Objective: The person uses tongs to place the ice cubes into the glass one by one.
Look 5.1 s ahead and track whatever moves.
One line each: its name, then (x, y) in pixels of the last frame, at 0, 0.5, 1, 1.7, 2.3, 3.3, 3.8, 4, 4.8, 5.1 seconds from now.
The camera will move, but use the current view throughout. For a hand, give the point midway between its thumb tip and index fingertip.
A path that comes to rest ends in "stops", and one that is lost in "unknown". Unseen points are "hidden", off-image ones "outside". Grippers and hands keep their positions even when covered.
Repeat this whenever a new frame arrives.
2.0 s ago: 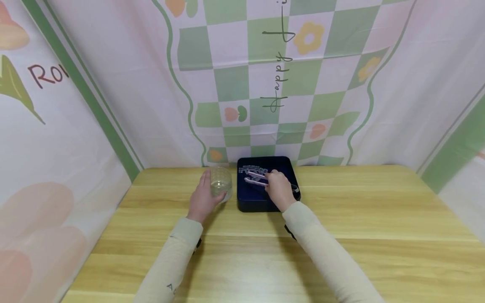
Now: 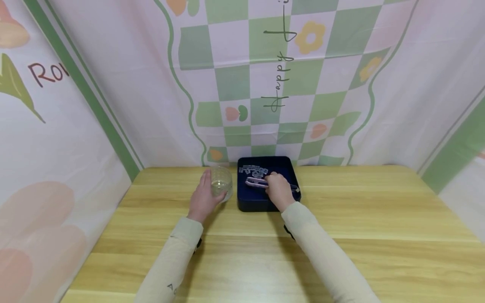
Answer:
pink tongs: (262, 183) (263, 183) (268, 178) (260, 170) (240, 177) (242, 174) (258, 171) (262, 174) (267, 181) (268, 182)
clear ice cube: (249, 181) (250, 180) (253, 175) (242, 165) (223, 174) hidden hidden hidden hidden hidden
right hand: (276, 185) (277, 184) (282, 181) (273, 171) (255, 178) (257, 176) (271, 172) (277, 176) (283, 186) (283, 187)

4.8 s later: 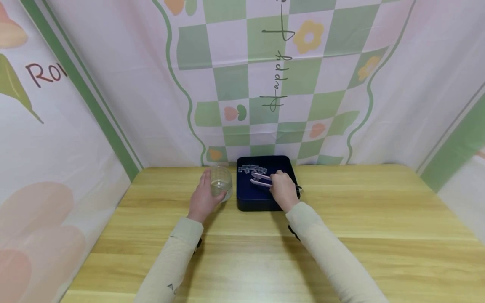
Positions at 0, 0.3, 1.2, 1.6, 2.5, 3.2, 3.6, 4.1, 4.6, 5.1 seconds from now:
pink tongs: (266, 181) (267, 182) (268, 182) (269, 180) (247, 172) (240, 179) (240, 180) (239, 180) (242, 175) (255, 167)
clear ice cube: (255, 179) (255, 179) (255, 179) (255, 177) (230, 168) (222, 177) (222, 178) hidden hidden hidden
right hand: (282, 185) (282, 186) (283, 185) (284, 183) (261, 176) (254, 181) (254, 182) (253, 182) (257, 178) (269, 169)

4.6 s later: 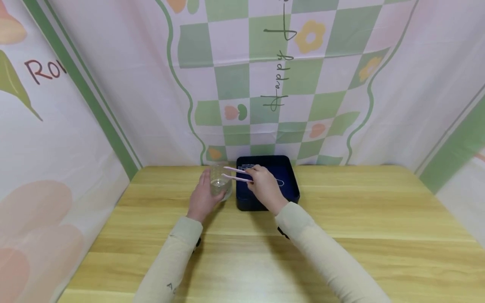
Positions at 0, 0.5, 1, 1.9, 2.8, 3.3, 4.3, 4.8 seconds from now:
pink tongs: (242, 175) (255, 167) (263, 169) (263, 176) (264, 179) (264, 180) (268, 174) (262, 171)
clear ice cube: (253, 174) (253, 174) (253, 174) (253, 174) (251, 176) (251, 178) (251, 170) (243, 165)
right hand: (257, 178) (269, 169) (277, 171) (277, 178) (277, 181) (277, 181) (281, 176) (276, 172)

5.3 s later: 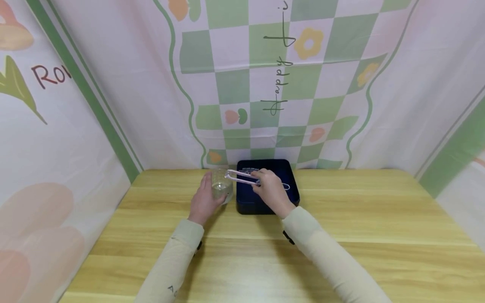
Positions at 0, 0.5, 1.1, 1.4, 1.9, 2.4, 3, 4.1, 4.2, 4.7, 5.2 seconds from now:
pink tongs: (247, 178) (241, 182) (241, 181) (248, 176) (263, 177) (268, 182) (270, 185) (271, 181) (271, 179) (266, 171) (252, 174)
clear ice cube: (258, 182) (258, 182) (258, 182) (258, 182) (258, 182) (258, 182) (257, 182) (257, 178) (258, 175) (248, 164) (233, 169)
right hand: (261, 181) (255, 184) (255, 183) (262, 178) (277, 180) (283, 185) (286, 190) (285, 183) (286, 182) (279, 173) (266, 175)

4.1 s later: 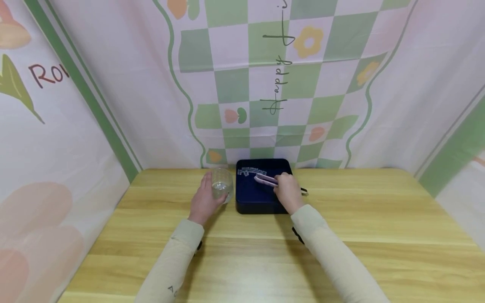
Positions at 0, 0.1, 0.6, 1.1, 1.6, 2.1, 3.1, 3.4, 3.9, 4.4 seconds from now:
pink tongs: (271, 181) (271, 178) (265, 171) (251, 173) (242, 179) (241, 180) (250, 170) (261, 168) (269, 170) (270, 177)
clear ice cube: (257, 178) (257, 175) (248, 163) (233, 168) (224, 175) (224, 177) hidden hidden hidden hidden
right hand: (285, 183) (285, 182) (279, 172) (265, 175) (257, 181) (256, 181) (265, 172) (274, 168) (282, 172) (284, 179)

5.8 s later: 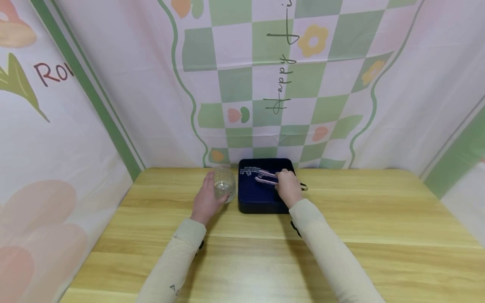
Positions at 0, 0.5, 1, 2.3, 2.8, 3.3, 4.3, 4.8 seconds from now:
pink tongs: (271, 178) (272, 178) (271, 180) (274, 178) (274, 172) (261, 170) (243, 180) (243, 181)
clear ice cube: (261, 177) (261, 177) (259, 178) (260, 175) (258, 169) (243, 166) (225, 177) (225, 178)
right hand: (286, 181) (286, 180) (286, 181) (289, 181) (288, 174) (274, 172) (258, 182) (257, 182)

